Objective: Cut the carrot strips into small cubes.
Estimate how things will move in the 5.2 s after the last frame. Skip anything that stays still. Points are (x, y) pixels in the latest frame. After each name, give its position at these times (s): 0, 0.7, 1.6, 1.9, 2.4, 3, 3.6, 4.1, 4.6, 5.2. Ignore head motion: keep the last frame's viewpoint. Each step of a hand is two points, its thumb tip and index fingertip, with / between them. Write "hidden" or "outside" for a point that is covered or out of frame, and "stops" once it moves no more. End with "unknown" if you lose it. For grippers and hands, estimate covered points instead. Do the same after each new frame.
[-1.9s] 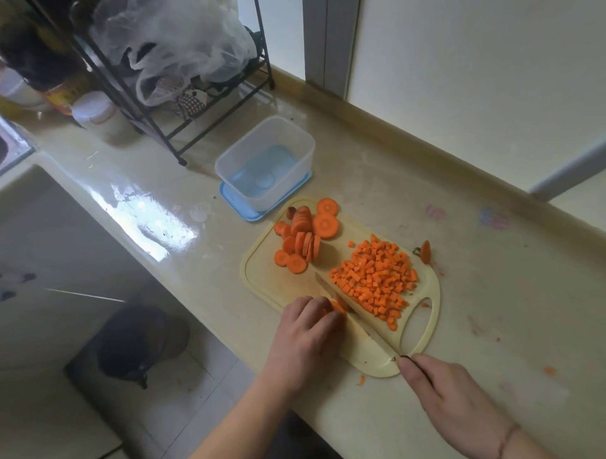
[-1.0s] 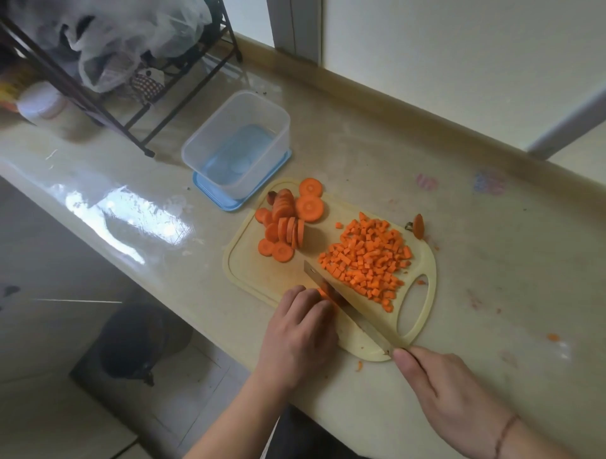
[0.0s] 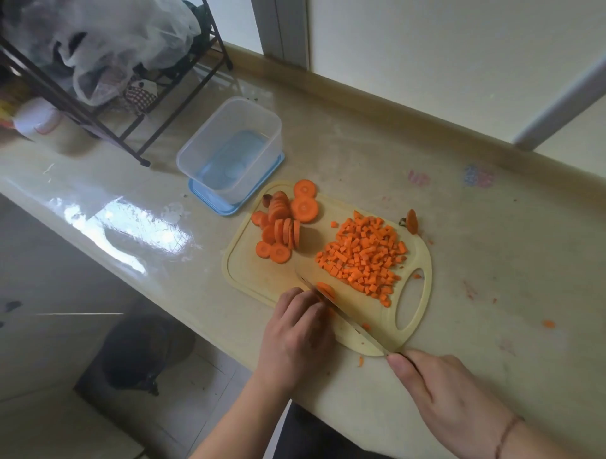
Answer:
cleaver with black handle: (352, 323) (344, 321) (349, 335) (340, 324) (339, 329) (333, 328) (351, 339) (349, 362) (400, 335) (410, 316)
left hand: (325, 316)/(322, 303) (323, 314)/(321, 308) (321, 315)/(318, 311) (320, 314)/(319, 309) (316, 313)/(313, 311) (314, 314)/(313, 309) (292, 279)/(298, 269) (314, 316)/(316, 315) (297, 309)/(293, 303) (296, 281)/(310, 278)
right hand: (404, 359)/(411, 383) (392, 353)/(407, 384) (400, 374)/(405, 395) (378, 358)/(381, 377) (387, 364)/(403, 391) (380, 358)/(392, 383) (398, 364)/(432, 384) (398, 384)/(433, 389) (455, 373)/(467, 387) (482, 375)/(477, 376)

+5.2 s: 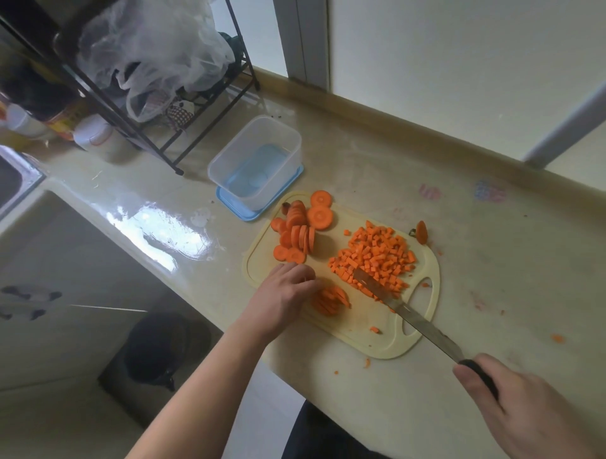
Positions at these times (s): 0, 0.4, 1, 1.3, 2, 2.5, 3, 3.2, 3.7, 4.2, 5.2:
cleaver with black handle: (415, 320) (415, 321) (412, 320) (410, 318) (407, 322) (414, 364) (395, 319) (382, 315) (369, 311) (371, 308) (374, 326)
left hand: (309, 283)/(322, 282) (310, 280)/(325, 285) (317, 286)/(328, 288) (311, 291)/(321, 285) (325, 320)/(331, 280) (316, 303)/(340, 290) (329, 310)/(326, 287) (343, 310)/(331, 295) (346, 311)/(331, 299) (329, 314)/(324, 293) (333, 319)/(340, 307)
right hand: (478, 375)/(479, 382) (477, 377)/(477, 383) (473, 374)/(472, 378) (471, 372)/(471, 378) (468, 377)/(468, 385) (481, 402)/(482, 414) (446, 345)/(456, 367) (430, 347)/(437, 375) (410, 345)/(433, 375) (414, 341)/(431, 370) (425, 359)/(438, 389)

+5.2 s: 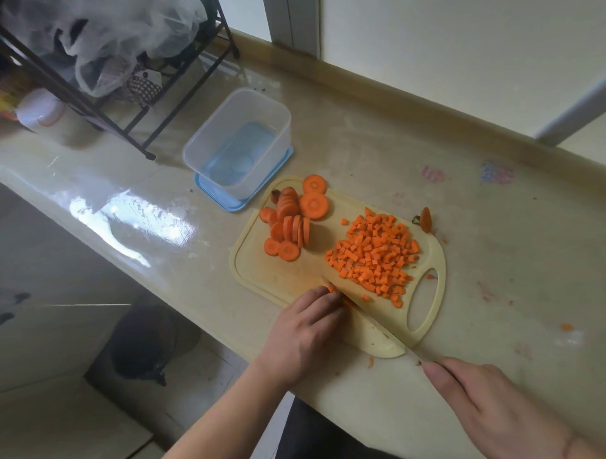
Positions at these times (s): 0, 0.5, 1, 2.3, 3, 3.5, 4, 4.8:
cleaver with black handle: (381, 328) (374, 299) (378, 325) (368, 335) (360, 321) (370, 343) (374, 310) (364, 347)
bunch of carrot slices and strips: (336, 296) (336, 301) (332, 297) (331, 304) (329, 306) (324, 305) (323, 309) (323, 312)
left hand: (332, 317)/(340, 304) (331, 318)/(339, 303) (331, 321)/(338, 308) (331, 320)/(334, 309) (326, 321)/(330, 311) (328, 318)/(329, 312) (326, 319)/(325, 313) (322, 320)/(323, 314)
right hand: (444, 371)/(450, 392) (420, 332)/(437, 367) (442, 376)/(432, 385) (435, 380)/(417, 381) (408, 352)/(426, 387) (429, 385)/(429, 402) (426, 347)/(431, 375) (420, 389)/(428, 406)

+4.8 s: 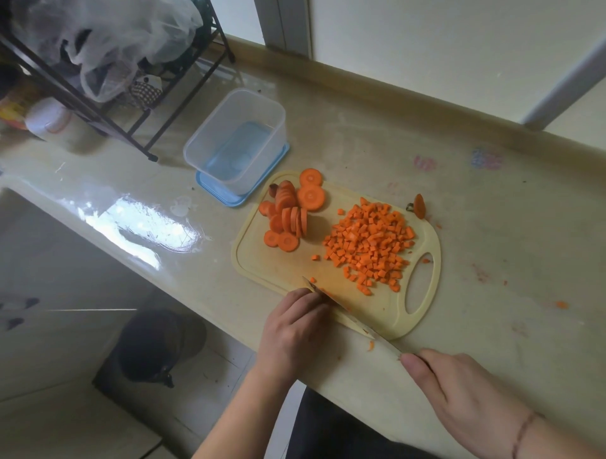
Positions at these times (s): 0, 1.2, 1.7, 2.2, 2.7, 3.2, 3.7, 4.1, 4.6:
cleaver with black handle: (363, 326) (394, 261) (403, 277) (399, 280) (400, 285) (366, 299) (363, 310) (353, 304) (363, 312)
bunch of carrot slices and strips: (302, 221) (302, 221) (302, 221) (300, 212) (301, 235) (326, 298) (322, 284) stops
left hand: (322, 306)/(323, 301) (317, 267)/(330, 258) (380, 249)/(358, 254) (321, 191)/(312, 178) (318, 242)/(299, 213) (331, 305)/(322, 287) (328, 302)/(333, 287) (334, 299)/(334, 288) (331, 300)/(329, 293)
right hand: (417, 360)/(427, 381) (443, 302)/(457, 311) (432, 303)/(464, 311) (456, 305)/(475, 319) (436, 321)/(461, 334) (402, 322)/(429, 351) (432, 348)/(406, 348) (399, 326)/(390, 328) (430, 347)/(408, 348)

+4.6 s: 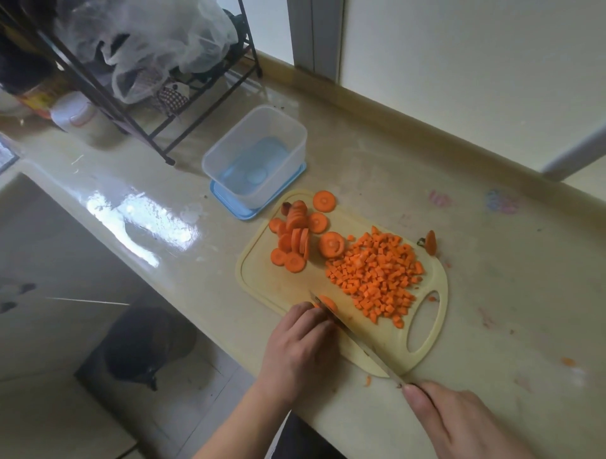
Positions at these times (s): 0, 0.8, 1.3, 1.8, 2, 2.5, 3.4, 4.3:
cleaver with black handle: (365, 348) (368, 355) (354, 344) (352, 344) (351, 337) (354, 350) (394, 347) (402, 351)
left hand: (332, 328)/(331, 320) (327, 328)/(327, 319) (324, 329)/(324, 321) (323, 329)/(324, 321) (321, 330)/(321, 322) (322, 329)/(320, 322) (340, 322)/(317, 296) (347, 318)/(331, 303)
right hand: (435, 401)/(407, 391) (434, 406)/(411, 396) (407, 387)/(410, 410) (410, 399)/(391, 394) (400, 372)/(411, 404) (410, 395)/(402, 408) (455, 399)/(456, 430) (479, 411)/(458, 413)

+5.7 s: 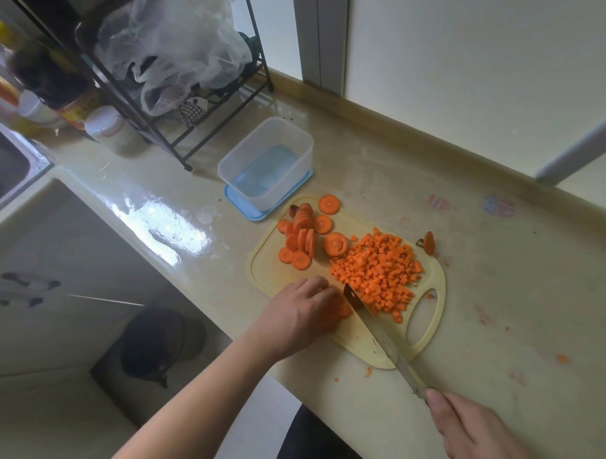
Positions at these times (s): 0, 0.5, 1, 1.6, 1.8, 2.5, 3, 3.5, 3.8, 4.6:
cleaver with black handle: (386, 344) (362, 337) (370, 322) (363, 320) (364, 326) (368, 316) (366, 339) (361, 321) (363, 343) (354, 329)
bunch of carrot slices and strips: (335, 311) (328, 306) (329, 306) (328, 304) (331, 304) (331, 304) (327, 301) (328, 307) (324, 303) (323, 309)
left hand: (334, 319)/(334, 290) (340, 315)/(321, 290) (345, 315)/(319, 289) (342, 314)/(316, 288) (335, 310)/(328, 295) (331, 315)/(331, 306) (330, 316)/(332, 306) (326, 319)/(328, 309) (325, 319)/(326, 310) (324, 319)/(324, 312)
right hand: (423, 390)/(424, 417) (403, 381)/(392, 391) (402, 360)/(416, 393) (414, 362)/(417, 388) (412, 365)/(407, 381) (411, 352)/(405, 378) (423, 382)/(409, 392) (404, 360)/(407, 387) (417, 387)/(409, 403) (399, 369)/(400, 392)

